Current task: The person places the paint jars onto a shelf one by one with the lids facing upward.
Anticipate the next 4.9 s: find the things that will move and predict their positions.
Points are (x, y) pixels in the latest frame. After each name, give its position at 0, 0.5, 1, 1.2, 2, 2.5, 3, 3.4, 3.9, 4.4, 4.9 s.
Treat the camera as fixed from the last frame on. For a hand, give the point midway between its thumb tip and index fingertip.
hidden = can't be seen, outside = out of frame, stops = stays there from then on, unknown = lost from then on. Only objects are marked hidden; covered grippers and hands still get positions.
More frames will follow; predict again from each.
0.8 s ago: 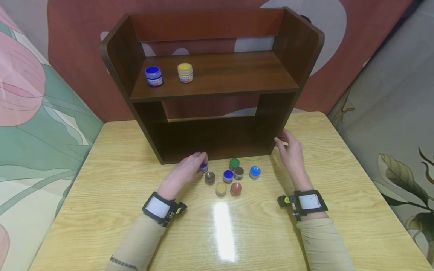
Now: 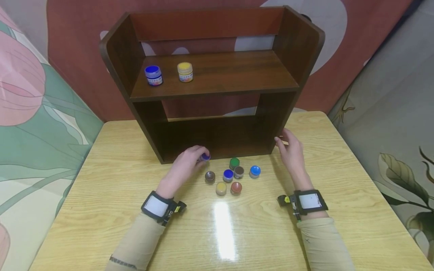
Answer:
purple paint jar: (204, 157) (204, 148) (203, 143) (203, 142) (204, 140) (205, 138) (209, 133) (207, 122) (202, 105) (208, 93) (210, 87)
left hand: (209, 159) (208, 149) (207, 146) (207, 145) (208, 143) (209, 142) (212, 138) (211, 126) (206, 109) (212, 96) (215, 90)

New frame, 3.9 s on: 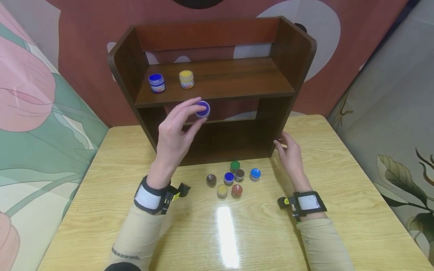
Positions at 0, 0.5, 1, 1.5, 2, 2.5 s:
purple paint jar: (202, 110) (207, 98) (210, 93) (212, 88) (215, 85) (219, 81)
left hand: (206, 113) (211, 101) (214, 95) (218, 89) (221, 86) (224, 82)

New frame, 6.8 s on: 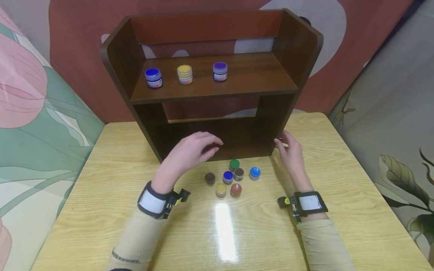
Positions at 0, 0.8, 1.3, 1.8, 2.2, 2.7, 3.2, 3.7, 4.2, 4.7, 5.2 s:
left hand: (222, 148) (215, 180) (215, 185) (216, 183) (216, 177) (215, 175) stops

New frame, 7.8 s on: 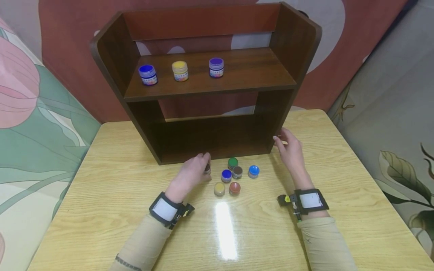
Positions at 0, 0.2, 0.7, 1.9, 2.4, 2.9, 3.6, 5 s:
dark brown paint jar: (207, 169) (207, 169) (207, 167) (218, 146) (218, 145) (217, 142) (220, 138) (245, 90)
left hand: (211, 171) (210, 167) (212, 165) (223, 147) (223, 147) (222, 145) (224, 141) (251, 92)

